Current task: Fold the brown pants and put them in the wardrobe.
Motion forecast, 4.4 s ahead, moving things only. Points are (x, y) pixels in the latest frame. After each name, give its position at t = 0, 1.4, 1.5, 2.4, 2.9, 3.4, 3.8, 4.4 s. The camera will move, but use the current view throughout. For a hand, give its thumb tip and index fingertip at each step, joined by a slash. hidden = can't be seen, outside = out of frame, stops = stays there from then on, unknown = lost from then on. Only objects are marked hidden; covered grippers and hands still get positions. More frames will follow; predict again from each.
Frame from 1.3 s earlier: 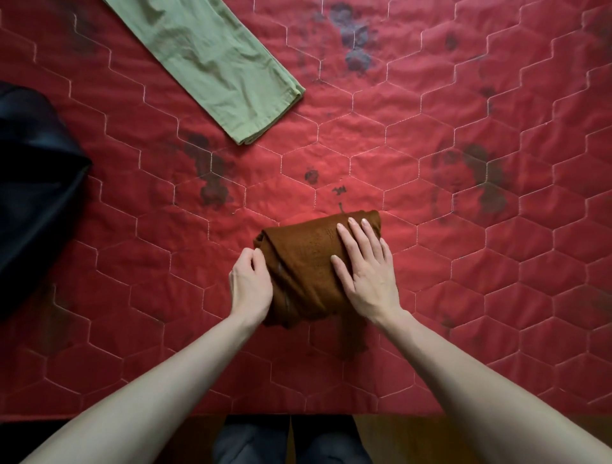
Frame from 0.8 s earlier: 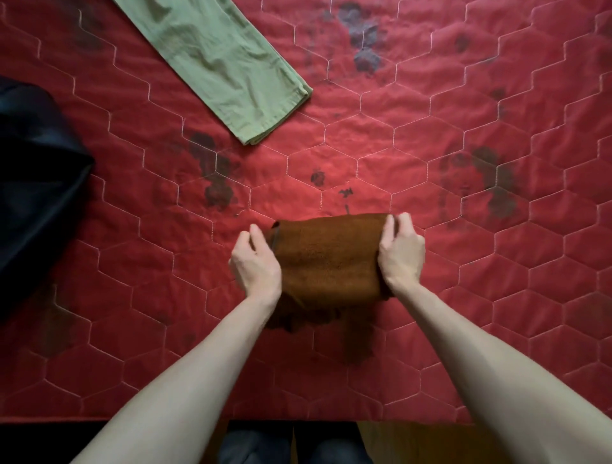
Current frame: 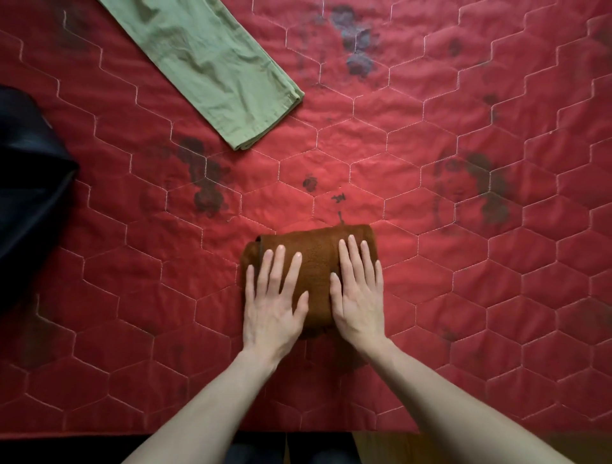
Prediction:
brown pants: (314, 276) (266, 222) (255, 205) hidden hidden hidden hidden hidden
left hand: (303, 292)/(294, 255) (136, 215)/(156, 171) (55, 190)/(92, 134) unknown
right hand: (337, 274)/(346, 242) (335, 213)/(372, 160) (358, 171)/(409, 98) unknown

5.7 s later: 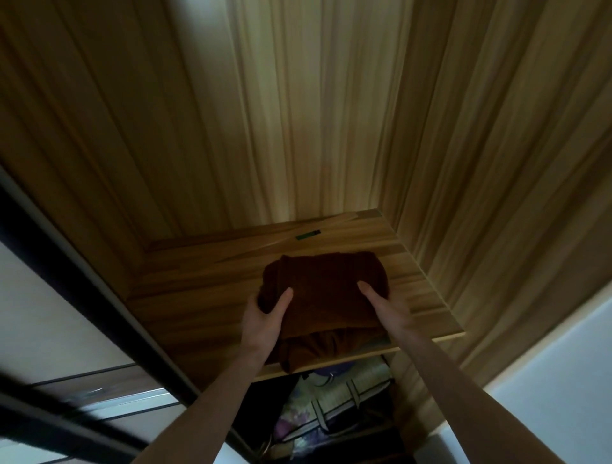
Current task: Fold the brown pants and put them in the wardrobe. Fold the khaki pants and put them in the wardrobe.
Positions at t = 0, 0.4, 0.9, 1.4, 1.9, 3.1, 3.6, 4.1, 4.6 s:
left hand: (292, 287)/(269, 288) (314, 292)/(297, 264) (313, 297)/(296, 268) (324, 322)/(314, 281) outside/(412, 401) unknown
right hand: (357, 281)/(369, 276) (343, 291)/(351, 265) (343, 292)/(360, 263) (374, 338)/(418, 294) outside unknown

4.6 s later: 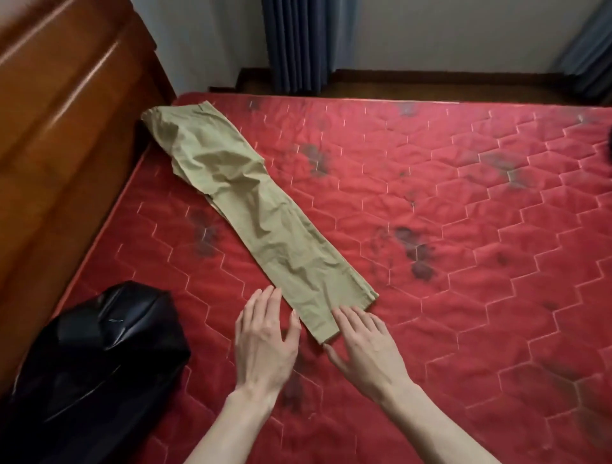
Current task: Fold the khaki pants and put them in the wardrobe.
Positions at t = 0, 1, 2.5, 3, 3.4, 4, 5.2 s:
khaki pants: (256, 206) (263, 211) (283, 341) (281, 316) (289, 322) (293, 316) (314, 298)
left hand: (293, 312)/(279, 291) (320, 315)/(315, 314) (260, 431)/(243, 426) (256, 389)/(260, 394) unknown
right hand: (323, 347)/(334, 310) (385, 263)/(377, 270) (309, 391)/(324, 362) (289, 356)/(292, 359) (385, 410)/(385, 411) (311, 284)/(325, 264) (311, 205)/(298, 213)

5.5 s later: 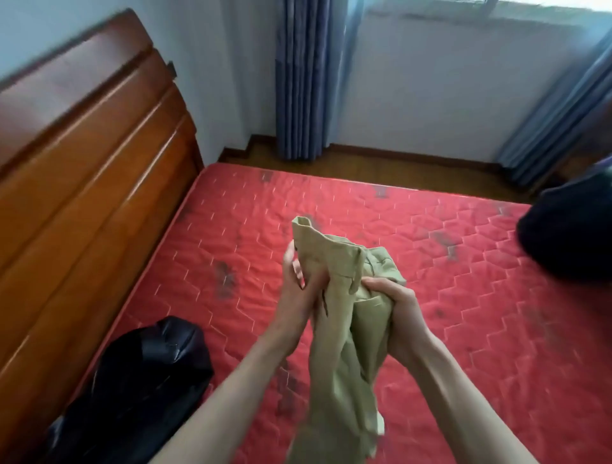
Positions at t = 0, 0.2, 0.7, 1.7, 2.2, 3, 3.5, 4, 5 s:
khaki pants: (344, 340) (369, 368) (444, 380) hidden outside outside outside outside (422, 232)
left hand: (331, 264)/(313, 252) (360, 258)/(346, 245) (282, 187)/(275, 177) unknown
right hand: (358, 284)/(338, 281) (416, 270)/(387, 267) (579, 246)/(577, 251) unknown

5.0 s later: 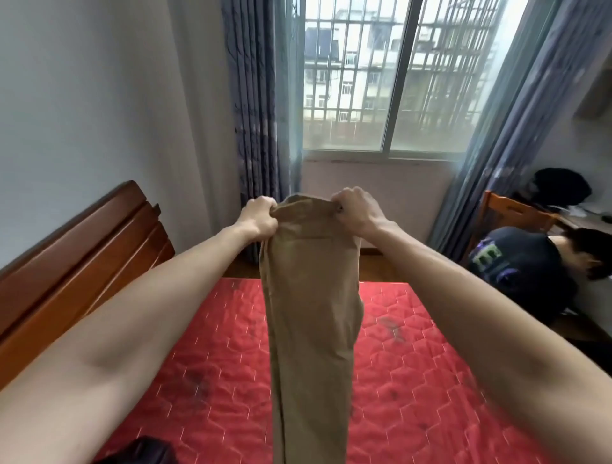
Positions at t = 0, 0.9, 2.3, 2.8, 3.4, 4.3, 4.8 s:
khaki pants: (312, 335) (320, 381) outside outside outside outside outside
left hand: (271, 222)/(277, 222) (292, 428)/(307, 411) outside outside outside outside outside
right hand: (344, 215)/(331, 217) (380, 421)/(369, 410) outside outside outside outside outside

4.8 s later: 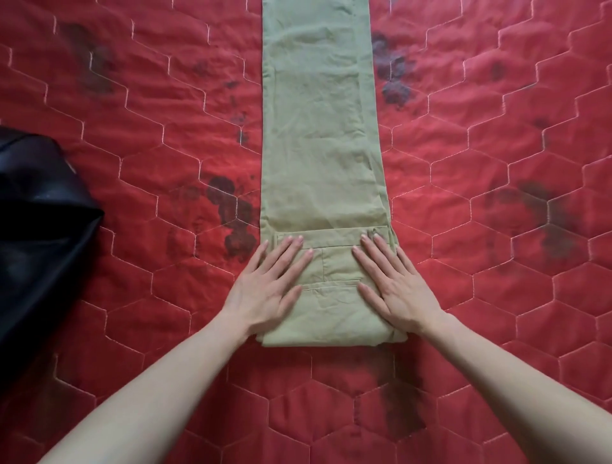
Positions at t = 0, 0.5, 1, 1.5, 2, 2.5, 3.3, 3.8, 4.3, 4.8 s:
khaki pants: (325, 201) (324, 194) (329, 214) (320, 200) (324, 198) (322, 191) (322, 190) (331, 194) (327, 190) (327, 188)
left hand: (294, 283)/(305, 249) (264, 272)/(298, 254) (283, 297)/(284, 277) (268, 235)/(260, 262) (261, 219)/(254, 233) (259, 203)/(256, 208) (282, 259)/(295, 206) (279, 220)/(290, 220) (287, 199)/(264, 186) (316, 238)/(309, 190)
right hand: (361, 283)/(359, 247) (408, 300)/(371, 253) (395, 291)/(396, 298) (378, 224)/(378, 214) (412, 205)/(406, 221) (339, 209)/(349, 174) (390, 238)/(360, 219) (403, 212)/(407, 202) (388, 180)/(397, 176) (343, 229)/(350, 179)

